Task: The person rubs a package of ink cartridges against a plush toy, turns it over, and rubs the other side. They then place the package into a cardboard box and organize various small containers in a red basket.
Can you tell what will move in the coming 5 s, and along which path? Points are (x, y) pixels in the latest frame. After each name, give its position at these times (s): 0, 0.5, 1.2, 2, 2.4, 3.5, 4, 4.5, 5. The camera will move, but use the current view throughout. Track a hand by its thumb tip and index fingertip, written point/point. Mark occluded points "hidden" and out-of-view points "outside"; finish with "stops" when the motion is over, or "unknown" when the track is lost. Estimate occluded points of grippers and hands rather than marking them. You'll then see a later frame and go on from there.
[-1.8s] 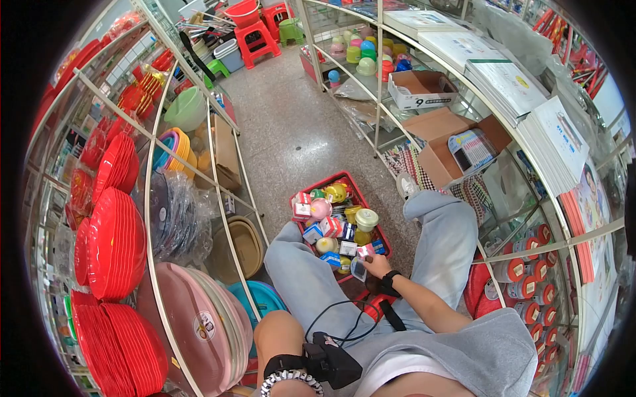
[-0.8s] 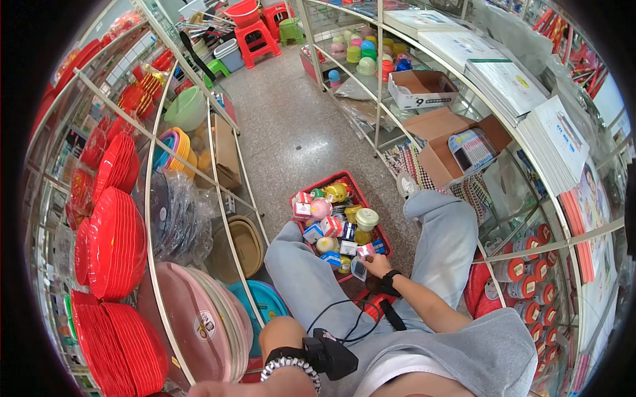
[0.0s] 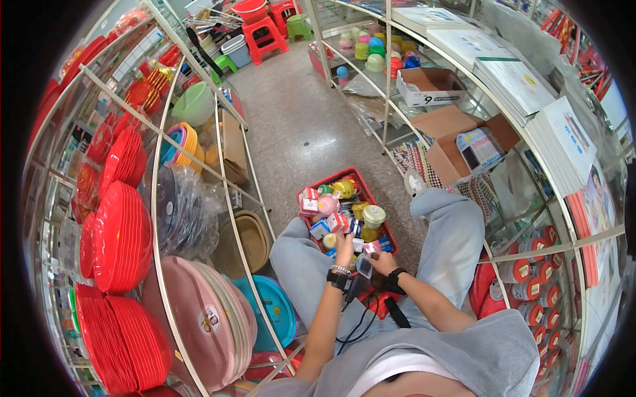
left hand: (350, 233)/(347, 228) (360, 253)/(360, 255) (367, 258)/(364, 261) stops

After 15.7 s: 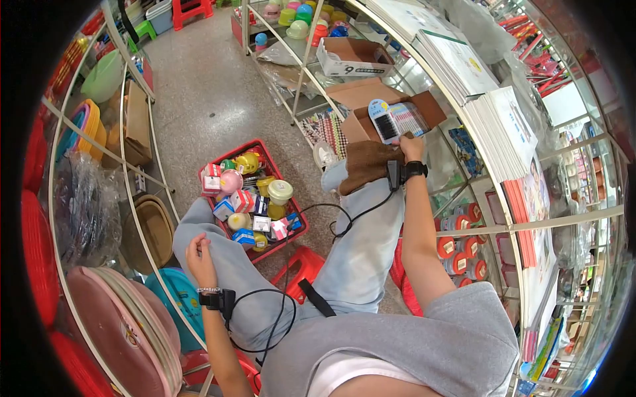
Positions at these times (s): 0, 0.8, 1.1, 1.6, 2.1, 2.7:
right hand: (401, 138)/(399, 141) (403, 136)/(403, 140) (392, 133)/(395, 137) (379, 141)/(384, 140) stops

